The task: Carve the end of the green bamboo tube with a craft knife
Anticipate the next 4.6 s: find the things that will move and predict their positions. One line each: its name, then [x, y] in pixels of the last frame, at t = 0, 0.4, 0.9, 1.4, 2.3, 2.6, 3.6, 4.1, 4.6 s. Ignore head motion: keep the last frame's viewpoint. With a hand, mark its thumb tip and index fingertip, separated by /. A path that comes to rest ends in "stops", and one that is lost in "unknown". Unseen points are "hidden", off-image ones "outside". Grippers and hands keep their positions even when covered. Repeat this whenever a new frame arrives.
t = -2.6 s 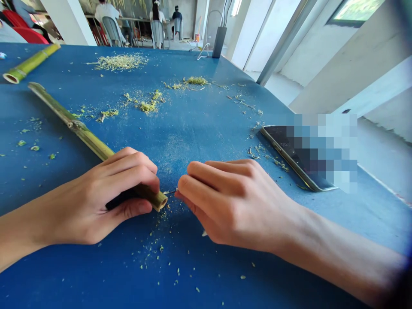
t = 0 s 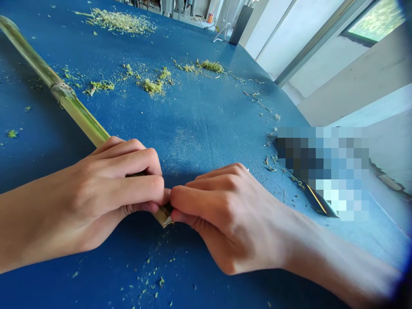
long shaved green bamboo tube: [82, 116] [81, 114] [74, 102] [69, 103] [75, 109] [69, 110] [62, 107] [58, 110] [51, 110]
slim metal craft knife: [203, 199] [205, 196] [209, 193] [209, 197] [204, 194] [214, 203] [208, 194] [202, 198] [208, 198]
left hand: [151, 183]/[152, 209] [149, 185]/[146, 210] [146, 186]/[145, 210] [149, 184]/[152, 209] [145, 183]/[145, 213] [141, 184]/[141, 211] [147, 187]/[140, 211] [145, 184]/[144, 207] [146, 183]/[139, 207]
right hand: [176, 207]/[172, 226] [176, 211]/[178, 226] [181, 201]/[199, 228] [183, 205]/[189, 228] [180, 206]/[186, 229] [187, 209]/[204, 233] [176, 203]/[183, 223] [177, 202]/[189, 224] [173, 202]/[181, 219]

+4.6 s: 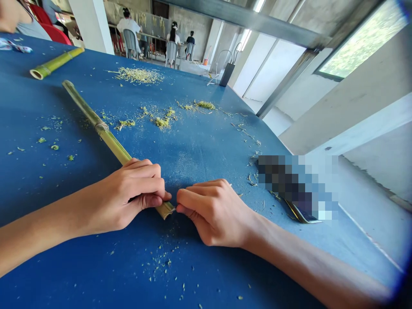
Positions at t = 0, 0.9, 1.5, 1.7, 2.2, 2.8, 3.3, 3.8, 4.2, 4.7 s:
long shaved green bamboo tube: [114, 146] [115, 146] [120, 146] [124, 148] [129, 152] [134, 153] [130, 154] stops
slim metal craft knife: [203, 203] [203, 200] [204, 193] [209, 193] [207, 196] [207, 194] [207, 198] [208, 198] [208, 200] [212, 203]
left hand: [161, 191]/[155, 207] [160, 190]/[156, 206] [162, 194]/[167, 202] [161, 198]/[163, 208] [164, 196]/[162, 209] [167, 196]/[158, 210] stops
right hand: [178, 204]/[183, 220] [181, 205]/[185, 221] [182, 200]/[185, 213] [188, 199]/[189, 215] [196, 202]/[184, 212] [186, 203]/[178, 209] [193, 200]/[176, 210] [187, 201]/[180, 212] [186, 202]/[180, 213] [186, 202]/[190, 218]

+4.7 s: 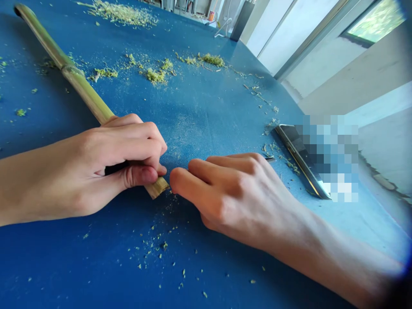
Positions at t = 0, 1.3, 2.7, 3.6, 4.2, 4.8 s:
long shaved green bamboo tube: [89, 96] [94, 99] [98, 98] [99, 100] [99, 99] [104, 100]
slim metal craft knife: [220, 174] hidden hidden hidden hidden [195, 166]
left hand: [157, 162]/[145, 182] [159, 168]/[145, 180] [146, 166]/[126, 188] [146, 168]/[128, 189] [148, 170]/[125, 187] [153, 172]/[126, 188]
right hand: [185, 173]/[190, 193] [186, 173]/[186, 186] [180, 178]/[174, 187] [182, 175]/[168, 184] [182, 177]/[173, 185] [172, 175]/[145, 179]

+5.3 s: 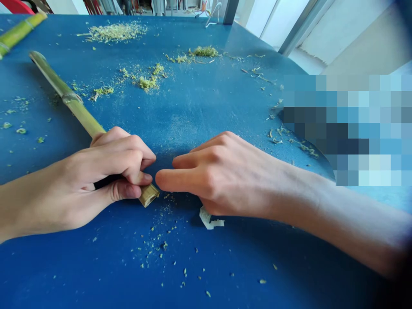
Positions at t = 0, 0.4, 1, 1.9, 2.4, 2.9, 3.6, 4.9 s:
right hand: [184, 178]/[176, 187] [169, 177]/[154, 184] [180, 178]/[171, 186] [175, 180]/[172, 188] [160, 173]/[153, 181] [173, 187]/[145, 189] [162, 176]/[152, 181] [154, 187]/[150, 190]

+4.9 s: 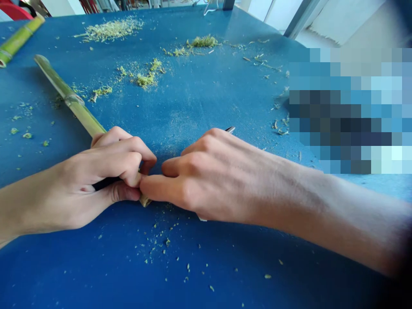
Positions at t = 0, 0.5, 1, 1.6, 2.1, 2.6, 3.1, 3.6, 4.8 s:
long shaved green bamboo tube: [89, 122] [78, 118] [66, 115] [48, 113] [56, 120] [70, 126] [70, 126] [76, 122] [73, 123]
slim metal craft knife: [191, 163] [196, 164] [196, 147] [193, 134] [194, 183] [185, 175] [185, 169] [184, 170] [182, 174]
left hand: [137, 174]/[123, 195] [137, 172]/[122, 193] [135, 180]/[122, 197] [133, 187]/[115, 197] [134, 194]/[121, 199] [132, 190]/[119, 194] [135, 191]/[123, 199] [131, 185]/[115, 197] [130, 188]/[117, 197]
right hand: [154, 184]/[151, 187] [173, 172]/[172, 182] [215, 150]/[175, 148] [197, 139]/[190, 149] [167, 193]/[177, 198] [159, 186]/[166, 189] [174, 181]/[168, 189] [168, 182]/[157, 190] [165, 179]/[164, 189]

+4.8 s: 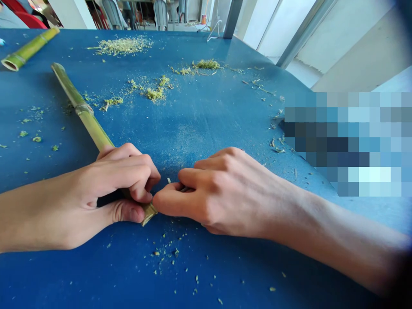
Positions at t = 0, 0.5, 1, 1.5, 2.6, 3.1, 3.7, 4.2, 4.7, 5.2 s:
long shaved green bamboo tube: [97, 134] [101, 134] [104, 135] [103, 136] [103, 137] [105, 138] [100, 140] [100, 140] [100, 138] [110, 142]
left hand: [141, 198]/[129, 206] [140, 197]/[129, 208] [141, 191]/[123, 208] [149, 198]/[128, 207] [146, 196]/[130, 204] [148, 198]/[126, 208] [137, 206]/[117, 216] [141, 197]/[127, 209] [150, 194]/[135, 205] [153, 186]/[138, 203]
right hand: [176, 190]/[172, 200] [194, 197]/[179, 207] [180, 186]/[185, 198] [176, 191]/[180, 196] [175, 187]/[173, 198] [178, 195]/[161, 202] [175, 193]/[174, 206] [164, 196]/[176, 201] [177, 188]/[152, 198] [187, 192]/[159, 193]

